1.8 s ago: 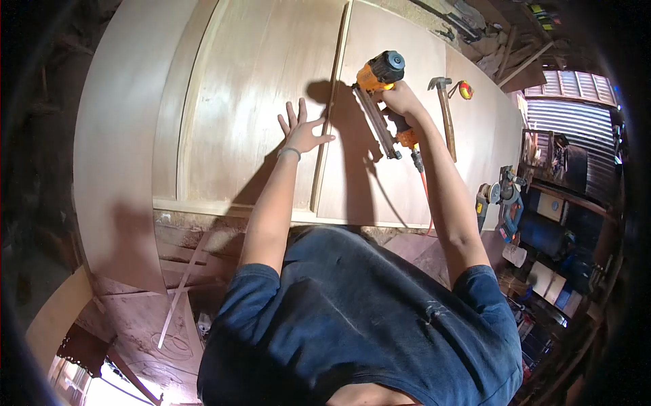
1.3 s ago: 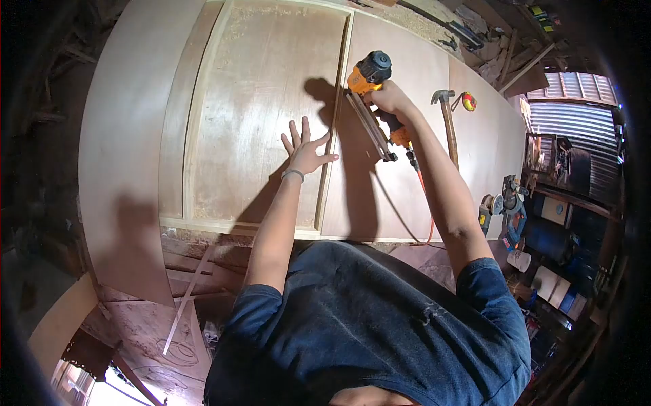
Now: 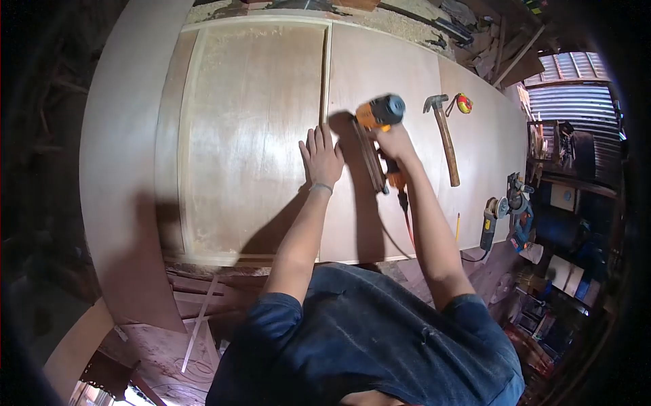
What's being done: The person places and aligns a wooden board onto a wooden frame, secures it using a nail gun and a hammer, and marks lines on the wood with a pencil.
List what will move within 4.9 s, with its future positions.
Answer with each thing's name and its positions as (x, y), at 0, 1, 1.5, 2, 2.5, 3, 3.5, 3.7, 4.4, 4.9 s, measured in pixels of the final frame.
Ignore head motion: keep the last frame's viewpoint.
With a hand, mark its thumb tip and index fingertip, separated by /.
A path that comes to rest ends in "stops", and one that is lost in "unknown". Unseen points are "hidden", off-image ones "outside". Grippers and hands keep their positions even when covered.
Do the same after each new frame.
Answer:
orange and black nail gun: (378, 135) (366, 58) (358, 40) (362, 45) (409, 232) (428, 280) (461, 262) (464, 254) (461, 247) (474, 233)
left hand: (338, 145)/(322, 125) (338, 144)/(322, 125) (338, 146)/(323, 124) (329, 147)/(322, 125) (339, 142)/(324, 124) (369, 208)/(365, 189) (404, 252)/(388, 227) (404, 252)/(387, 227) (403, 254)/(386, 227) (399, 256)/(385, 227)
right hand: (372, 131)/(373, 131) (355, 54)/(358, 58) (347, 35)/(350, 39) (350, 40)/(351, 43) (408, 240)/(409, 228) (426, 286)/(434, 263) (460, 267)/(457, 260) (464, 260)/(460, 249) (458, 251)/(455, 242) (472, 236)/(468, 228)

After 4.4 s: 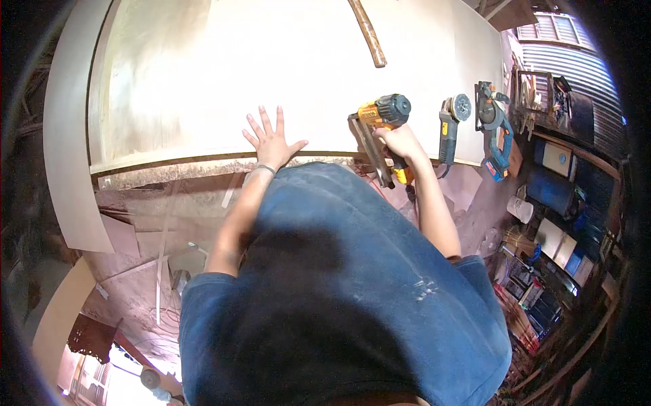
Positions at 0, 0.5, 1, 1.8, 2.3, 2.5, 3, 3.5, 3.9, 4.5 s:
orange and black nail gun: (382, 130) (398, 108) (383, 80) (397, 138) (399, 140) (400, 115) (385, 33) (390, 47) (397, 58) outside
claw hammer with wooden handle: (364, 22) (364, 22) (364, 22) (364, 22) (337, 10) (305, 6) (300, 7) (300, 7) (305, 3) (255, 26)
left hand: (307, 143)/(278, 108) (303, 146)/(279, 108) (304, 146)/(278, 108) (352, 75)/(355, 49) (347, 56)/(341, 50) (296, 52)/(290, 35) (307, 78)/(280, 42) (299, 61)/(284, 34) (277, 26)/(263, 26) (243, 57)/(225, 45)
right hand: (377, 133)/(374, 124) (393, 109)/(390, 102) (377, 79)/(376, 77) (389, 135)/(389, 141) (392, 133)/(394, 130) (394, 110)/(396, 106) (375, 29)/(379, 32) (384, 41)/(387, 37) (390, 50)/(393, 50) outside

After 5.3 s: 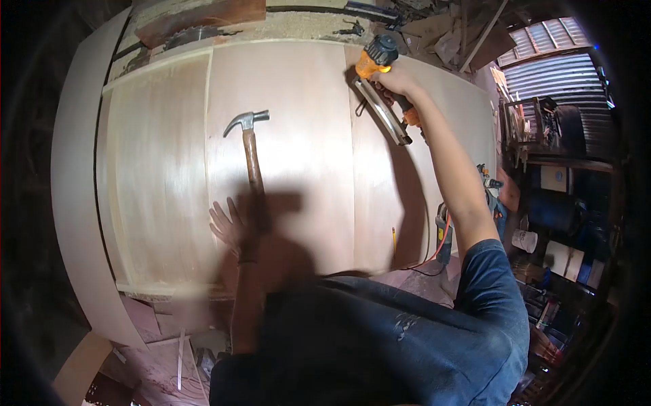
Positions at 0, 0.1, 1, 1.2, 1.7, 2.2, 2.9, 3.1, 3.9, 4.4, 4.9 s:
orange and black nail gun: (380, 81) (377, 80) (381, 67) (377, 56) (362, 51) (377, 117) (370, 277) (373, 277) (397, 230) stops
claw hammer with wooden handle: (251, 163) (251, 163) (251, 163) (251, 163) (251, 163) (251, 163) (251, 163) (251, 163) (251, 163) (251, 172) (284, 172)
left hand: (247, 208)/(227, 197) (247, 209)/(227, 197) (256, 204)/(225, 193) (257, 205)/(228, 192) (251, 209)/(228, 197) (251, 210)/(229, 196) (242, 263)/(220, 252) (249, 278)/(229, 268) (297, 303)/(284, 293) (268, 230)/(252, 225) (318, 223)/(307, 217)
right hand: (372, 76)/(376, 78) (367, 74)/(373, 77) (368, 56)/(373, 59) (365, 46)/(371, 49) (348, 41)/(351, 44) (369, 111)/(372, 119) (368, 290)/(386, 268) (372, 286)/(389, 263) (389, 267)/(400, 249) (386, 278)/(399, 260) (383, 275)/(400, 251)

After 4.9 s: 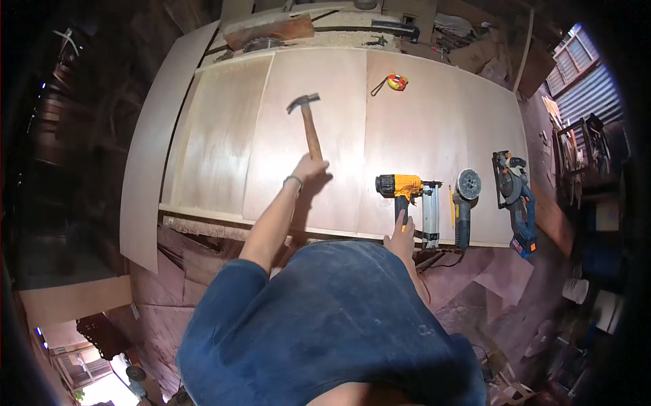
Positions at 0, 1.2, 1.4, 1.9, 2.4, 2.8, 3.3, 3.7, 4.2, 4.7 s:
claw hammer with wooden handle: (310, 130) (388, 165) stops
yellow pencil: (452, 206) (445, 206) (447, 213) (388, 218) (282, 242) (276, 236) (279, 240) (261, 225) (208, 211) (207, 196)
long plywood board: (151, 147) (151, 147) (151, 147) (151, 147) (151, 147) (136, 190) (141, 176) (147, 179) (174, 195) (184, 208)
left hand: (326, 164)/(322, 164) (354, 200)/(348, 189) (324, 208)/(319, 198) (245, 244)/(243, 241) (170, 272)/(171, 274) (158, 268)/(162, 263) (151, 250)/(158, 245) (172, 257)/(176, 250) (208, 313)/(213, 310) (237, 344)/(231, 349)
right hand: (387, 238)/(405, 209) (445, 217)/(448, 216) (444, 221)/(448, 219) (384, 224)/(389, 222) (277, 251)/(286, 249) (275, 246)/(282, 246) (279, 248)/(287, 245) (260, 233)/(268, 235) (207, 220)/(214, 224) (204, 206)/(213, 205)

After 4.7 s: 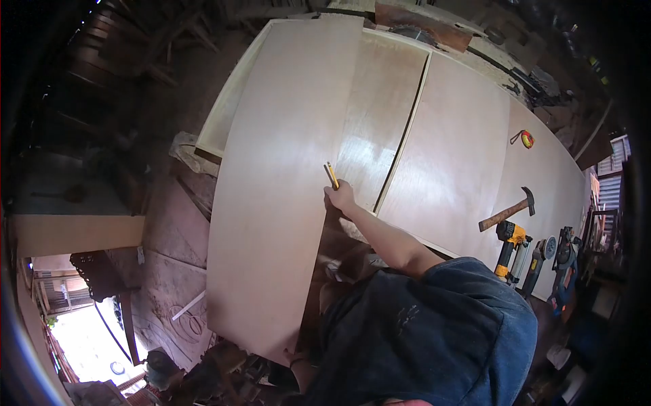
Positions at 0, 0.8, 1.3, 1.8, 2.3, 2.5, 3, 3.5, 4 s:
yellow pencil: (332, 176) (352, 226) (366, 223) (372, 221) (375, 221) (373, 220) (394, 102) (402, 88) (400, 85)
long plywood board: (283, 178) (306, 198) (317, 194) (315, 192) (316, 203) (313, 207) (330, 163) (340, 147) (335, 157)
left hand: (299, 343)/(287, 345) (293, 332)/(282, 333) (295, 333)/(284, 335) (296, 336)/(284, 338) (299, 338)/(286, 341) (300, 340)/(287, 343) (304, 321)/(290, 327) (308, 301)/(293, 310) (254, 195)/(242, 196)
right hand: (324, 186)/(332, 188) (345, 236)/(351, 237) (356, 233)/(361, 236) (362, 232)/(367, 234) (366, 230)/(371, 236) (365, 230)/(370, 236) (402, 107)/(404, 95) (409, 91)/(414, 80) (407, 91)/(413, 82)

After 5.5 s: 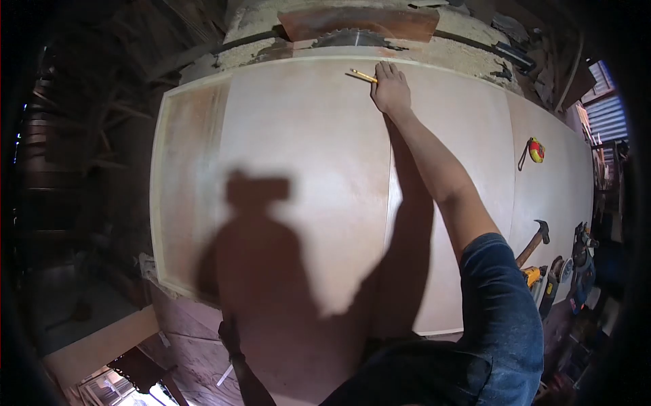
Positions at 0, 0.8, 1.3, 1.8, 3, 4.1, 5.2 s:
yellow pencil: (364, 76) (367, 73) (379, 67) (375, 79) (368, 82) (357, 129) (359, 128)
long plywood board: (303, 223) (303, 222) (305, 226) (303, 237) (307, 230) (305, 235) (302, 243)
left hand: (231, 317)/(230, 321) (237, 311)/(228, 311) (383, 265)/(373, 236) unknown
right hand: (374, 80)/(379, 64) (379, 80)/(382, 64) (381, 71)/(386, 62) (386, 84)/(383, 69) (384, 87)/(387, 68) (374, 127)/(382, 107) (375, 128)/(382, 111)

